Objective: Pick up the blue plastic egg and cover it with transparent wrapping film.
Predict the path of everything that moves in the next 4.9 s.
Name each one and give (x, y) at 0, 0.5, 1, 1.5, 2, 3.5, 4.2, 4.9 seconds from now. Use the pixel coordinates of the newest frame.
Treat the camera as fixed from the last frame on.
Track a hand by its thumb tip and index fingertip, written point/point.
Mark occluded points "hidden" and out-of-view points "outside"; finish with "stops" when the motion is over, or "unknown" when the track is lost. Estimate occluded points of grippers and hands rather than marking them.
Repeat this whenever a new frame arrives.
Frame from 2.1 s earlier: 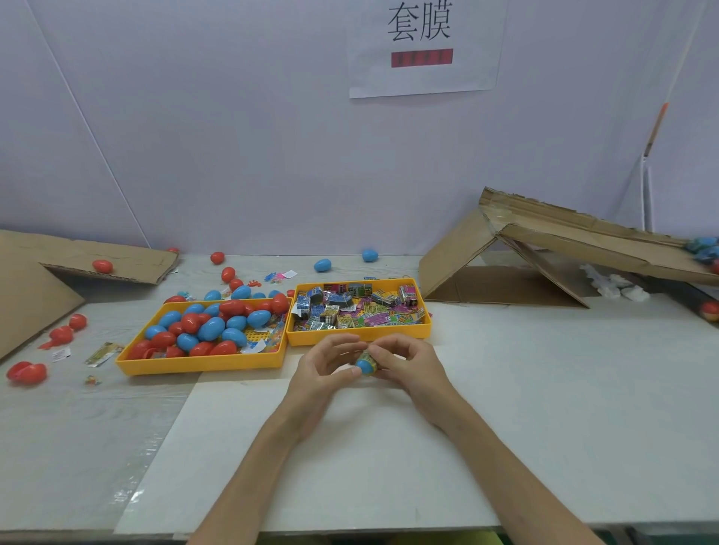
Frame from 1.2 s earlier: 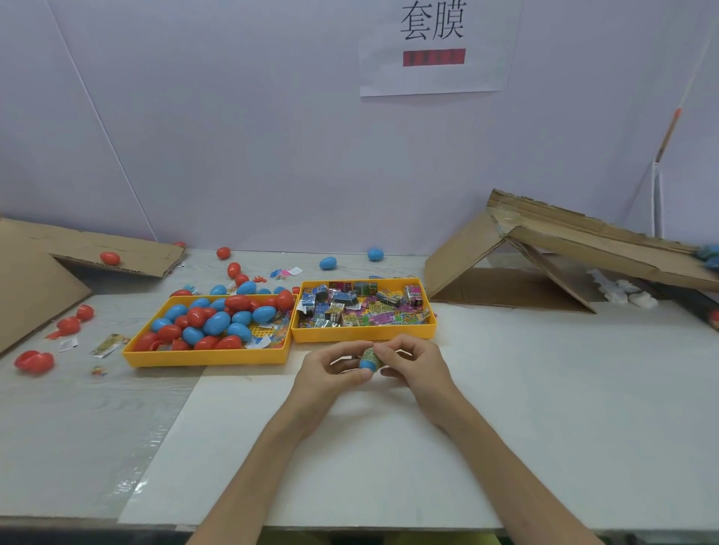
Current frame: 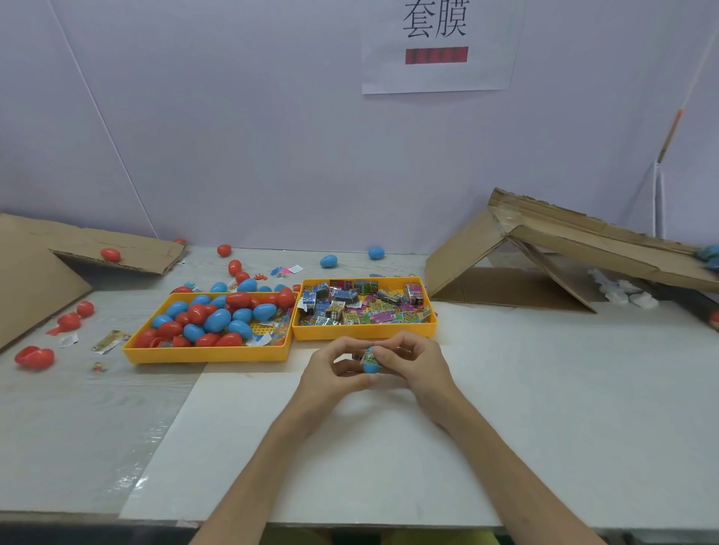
blue plastic egg with printed film sleeve: (372, 361) (372, 363) (360, 354) (361, 356) (368, 356) (367, 353) (443, 204) hidden
left hand: (378, 379)/(376, 347) (380, 384)/(375, 353) (368, 373)/(361, 343) (364, 376)/(367, 344) (364, 356)/(373, 338) (365, 365)/(363, 331) (333, 352)/(342, 345) (324, 349)/(338, 345)
right hand: (374, 351)/(377, 352) (377, 345)/(377, 353) (372, 357)/(370, 349) (371, 359)/(374, 359) (377, 358)/(379, 361) (369, 349)/(371, 336) (449, 213)/(433, 212) (387, 343)/(380, 332)

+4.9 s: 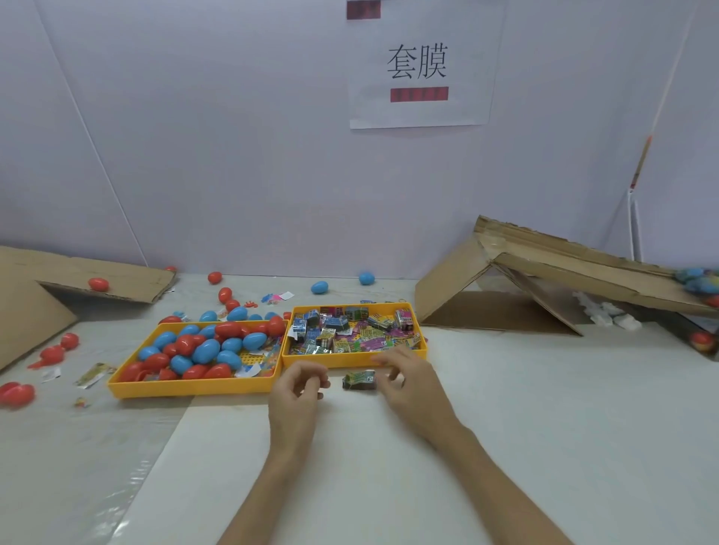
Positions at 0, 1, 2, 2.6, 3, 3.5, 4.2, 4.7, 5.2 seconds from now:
blue plastic egg: (254, 340) (313, 348) hidden hidden (328, 407) (327, 406) (326, 404) (318, 405) (334, 377)
green printed film sleeve: (359, 380) (359, 384) (359, 391) (400, 360) (372, 384) (362, 375) (364, 387) (381, 375) (379, 375)
left hand: (313, 379)/(328, 375) (320, 346)/(321, 340) (363, 397)/(358, 383) (367, 392)/(351, 361) (369, 390)/(366, 384) (350, 383)/(355, 388) (365, 395)/(361, 396) (323, 353)/(343, 387) (345, 383)/(335, 360)
right hand: (377, 371)/(370, 360) (372, 384)/(363, 379) (377, 389)/(368, 388) (412, 357)/(407, 358) (373, 379)/(370, 381) (378, 372)/(378, 361) (361, 385)/(367, 391) (376, 374)/(367, 364) (378, 377)/(377, 358)

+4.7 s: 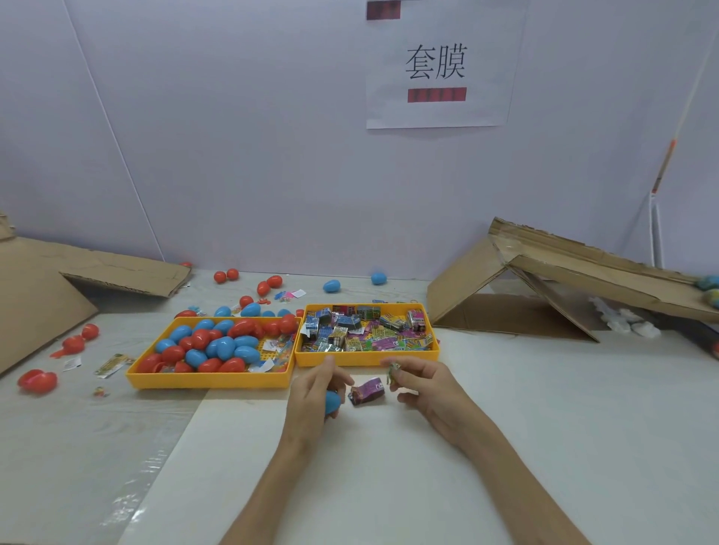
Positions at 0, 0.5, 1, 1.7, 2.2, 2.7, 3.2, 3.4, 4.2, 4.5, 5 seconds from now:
blue plastic egg: (330, 402) (346, 374) (364, 382) (370, 387) (367, 391) (367, 391) (371, 385) (369, 383) stops
green printed film sleeve: (393, 374) (391, 375) (388, 381) (383, 382) (380, 388) (378, 390) (380, 381) stops
left hand: (336, 351)/(355, 385) (357, 381)/(347, 358) (367, 388)/(365, 365) (364, 377)/(365, 375) (363, 372)/(360, 390) (360, 372)/(369, 382) (367, 382)/(372, 374) (364, 379)/(367, 373) (362, 377)/(367, 370) stops

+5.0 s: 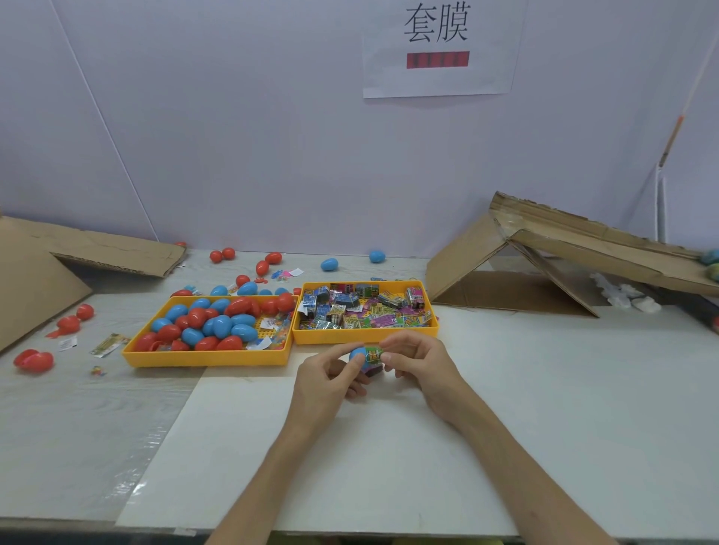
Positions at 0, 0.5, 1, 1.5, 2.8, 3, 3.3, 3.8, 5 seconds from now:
blue plastic egg: (364, 357) (363, 357) (363, 358) (365, 357) (371, 365) (372, 366) (372, 369) (365, 355) (380, 326)
green printed film sleeve: (373, 355) (371, 356) (372, 356) (374, 355) (379, 364) (380, 365) (380, 368) (369, 352) (380, 320)
left hand: (360, 354)/(363, 342) (360, 355)/(363, 340) (364, 362)/(364, 341) (366, 362)/(368, 338) (368, 374)/(372, 355) (367, 376)/(371, 355) (368, 381)/(371, 355) (357, 358)/(360, 343) (380, 336)/(374, 319)
right hand: (377, 357)/(379, 347) (377, 359)/(378, 351) (377, 361)/(379, 346) (377, 358)/(372, 342) (373, 365)/(374, 347) (373, 365)/(375, 347) (374, 369)/(373, 348) (370, 360)/(378, 344) (386, 340)/(388, 314)

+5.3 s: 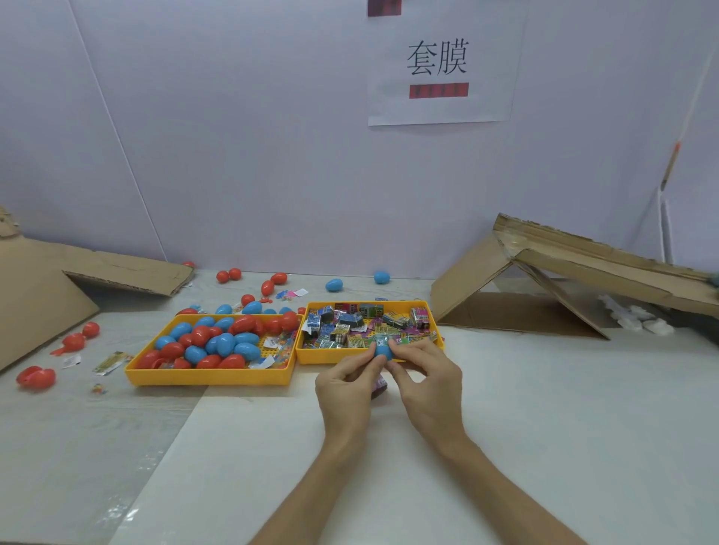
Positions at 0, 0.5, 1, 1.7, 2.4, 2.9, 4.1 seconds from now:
left hand: (384, 357)/(376, 342) (385, 351)/(373, 336) (384, 348)/(379, 328) (386, 352)/(380, 329) (387, 353)/(383, 330) (383, 349)/(377, 326) (371, 342)/(372, 340)
right hand: (389, 362)/(389, 341) (389, 360)/(385, 331) (389, 359)/(387, 332) (391, 362)/(391, 340) (392, 355)/(392, 336) (393, 349)/(389, 328) (399, 349)/(395, 329)

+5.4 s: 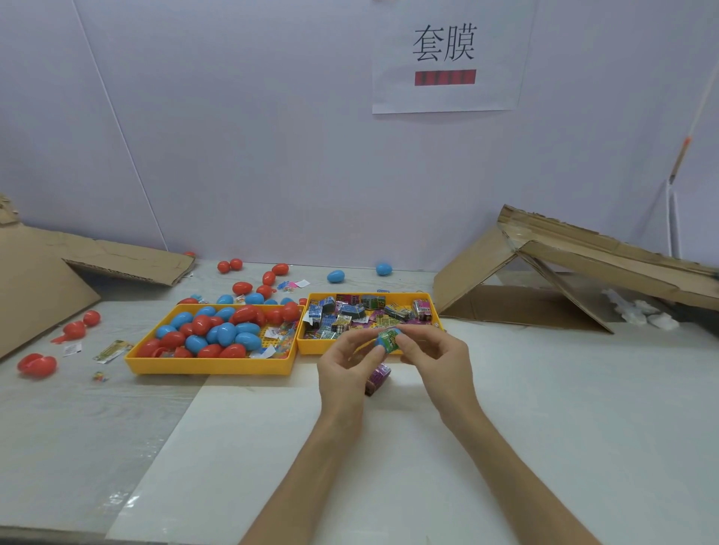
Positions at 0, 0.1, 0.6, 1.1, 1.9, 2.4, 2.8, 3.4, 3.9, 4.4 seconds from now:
blue plastic egg: (388, 340) (384, 339) (384, 342) (383, 342) (379, 340) (381, 342) (381, 344) (393, 332) (566, 227) hidden
green printed film sleeve: (388, 340) (385, 338) (387, 340) (386, 342) (378, 340) (379, 342) (381, 344) (394, 333) (566, 227) hidden
left hand: (383, 347)/(381, 331) (383, 348)/(376, 334) (380, 353)/(379, 329) (377, 340)/(371, 323) (365, 330)/(374, 332) (365, 330)/(380, 334) (368, 329)/(384, 340) (367, 354)/(363, 339) (369, 379)/(369, 358) (361, 387)/(369, 356)
right hand: (399, 338)/(397, 329) (397, 340)/(396, 330) (396, 345)/(398, 343) (397, 346)/(396, 348) (390, 345)/(391, 330) (388, 348)/(391, 337) (394, 337)/(393, 336) (398, 331)/(403, 323) (438, 280)/(429, 271) (386, 383)/(370, 374)

